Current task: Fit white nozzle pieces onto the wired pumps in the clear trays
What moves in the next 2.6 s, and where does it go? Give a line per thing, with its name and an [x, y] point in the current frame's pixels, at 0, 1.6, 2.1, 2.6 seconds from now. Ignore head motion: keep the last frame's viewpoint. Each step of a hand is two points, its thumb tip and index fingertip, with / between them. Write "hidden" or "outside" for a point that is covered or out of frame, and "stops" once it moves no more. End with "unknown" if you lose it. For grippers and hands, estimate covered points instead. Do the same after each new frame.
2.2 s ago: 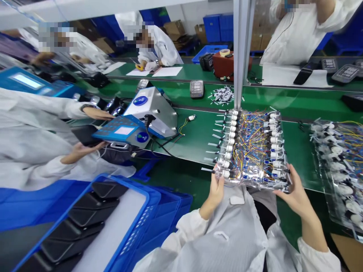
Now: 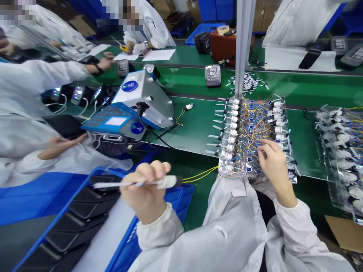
white pump with yellow wires: [168, 181] [226, 165] [227, 165] hidden
small blue valve with blue wires: hidden hidden [249, 178] [227, 163]
left hand: [121, 201]/[136, 191] [213, 166]/[213, 166] [216, 162]/[215, 162] [224, 164]/[224, 164]

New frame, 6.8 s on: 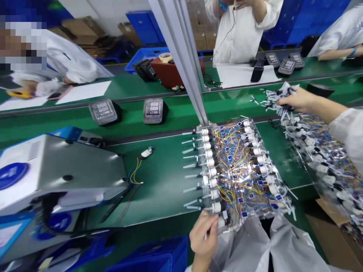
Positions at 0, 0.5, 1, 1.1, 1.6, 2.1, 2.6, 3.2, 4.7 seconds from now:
small blue valve with blue wires: [225, 215] hidden hidden hidden hidden [237, 214] [215, 220] [213, 224] [217, 229]
bunch of white nozzle pieces: [282, 98] [271, 138] [272, 144] stops
left hand: [214, 219]/[218, 218] [213, 220]/[216, 220] [207, 218]/[210, 216] [205, 219]/[207, 215] [199, 221]/[204, 215] [202, 222]/[204, 213] [208, 225]/[209, 222] [210, 226]/[211, 225] [216, 234]/[215, 234]
right hand: [274, 103]/[273, 99] [266, 144]/[270, 133] [280, 151]/[285, 130] [289, 181]/[288, 153] [231, 225]/[218, 230] [234, 227]/[230, 221] [214, 235]/[214, 226] [214, 235]/[214, 238] [218, 236]/[217, 244]

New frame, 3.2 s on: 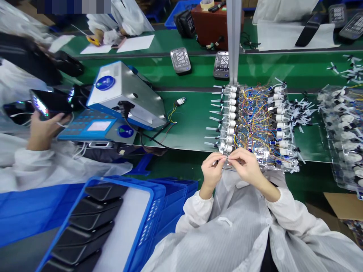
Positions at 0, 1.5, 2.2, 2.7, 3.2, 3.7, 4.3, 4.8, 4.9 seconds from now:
white pump with yellow wires: [230, 159] [230, 159] [230, 159] [230, 159] [238, 163] [232, 181] [225, 161] [225, 158] [226, 157]
small blue valve with blue wires: [228, 158] [230, 162] [231, 164] [242, 169] [258, 177] [239, 159] [224, 159] [215, 167] [213, 170]
left hand: [225, 158]/[226, 158] [229, 164]/[229, 163] [229, 169]/[228, 166] [214, 147]/[210, 140] [213, 145]/[209, 143] [229, 168]/[235, 169] [215, 162]/[218, 162] [213, 159]/[216, 157] [215, 158]/[218, 157]
right hand: [229, 160]/[228, 162] [231, 163]/[230, 167] [232, 167]/[229, 170] [240, 162]/[236, 161] [259, 180]/[259, 181] [257, 167]/[255, 163] [261, 159]/[262, 158] [239, 153]/[232, 151] [237, 154]/[230, 151]

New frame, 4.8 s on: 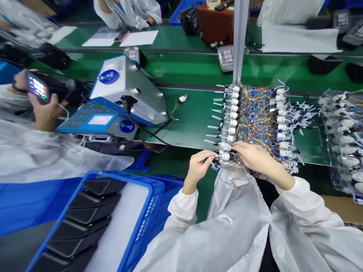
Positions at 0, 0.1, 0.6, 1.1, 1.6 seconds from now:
left hand: [214, 157]/[217, 156] [216, 157]/[219, 155] [220, 155]/[222, 156] [221, 160]/[225, 154] [220, 146]/[221, 143]
right hand: [240, 152]/[233, 150] [238, 153]/[231, 150] [258, 148]/[256, 150] [240, 163]/[235, 163] [247, 146]/[240, 149]

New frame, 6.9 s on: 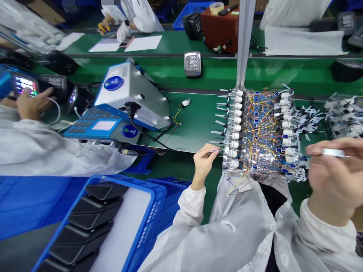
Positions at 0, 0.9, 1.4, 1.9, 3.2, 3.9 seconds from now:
white pump with yellow wires: [234, 144] [234, 144] [234, 144] [234, 144] [234, 144] [211, 134]
left hand: [219, 151]/[218, 151] [232, 154]/[233, 153] [234, 155]/[235, 154] [234, 158]/[234, 155] [221, 144]/[218, 136] [187, 127]/[189, 127]

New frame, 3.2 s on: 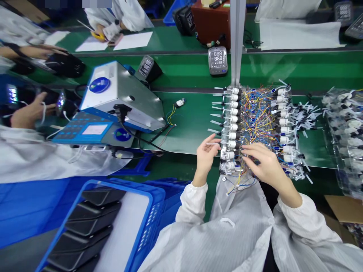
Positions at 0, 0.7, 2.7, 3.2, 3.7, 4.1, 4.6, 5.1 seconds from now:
white pump with yellow wires: [231, 144] [205, 136] hidden hidden [238, 158] [232, 157] [231, 153] [231, 152]
left hand: [217, 144]/[214, 136] [179, 130]/[182, 129] unknown
right hand: [245, 158]/[240, 155] [259, 152]/[254, 150] [254, 177]/[249, 166] [240, 166]/[240, 162] [244, 163]/[240, 161] [246, 162]/[245, 157] [250, 164]/[247, 163] [238, 156]/[237, 156]

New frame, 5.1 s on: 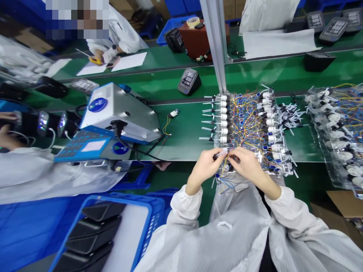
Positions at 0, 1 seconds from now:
white pump with yellow wires: [221, 155] [194, 156]
left hand: [226, 154]/[227, 156] [203, 150]/[205, 157]
right hand: [229, 158]/[227, 158] [232, 161]/[228, 148]

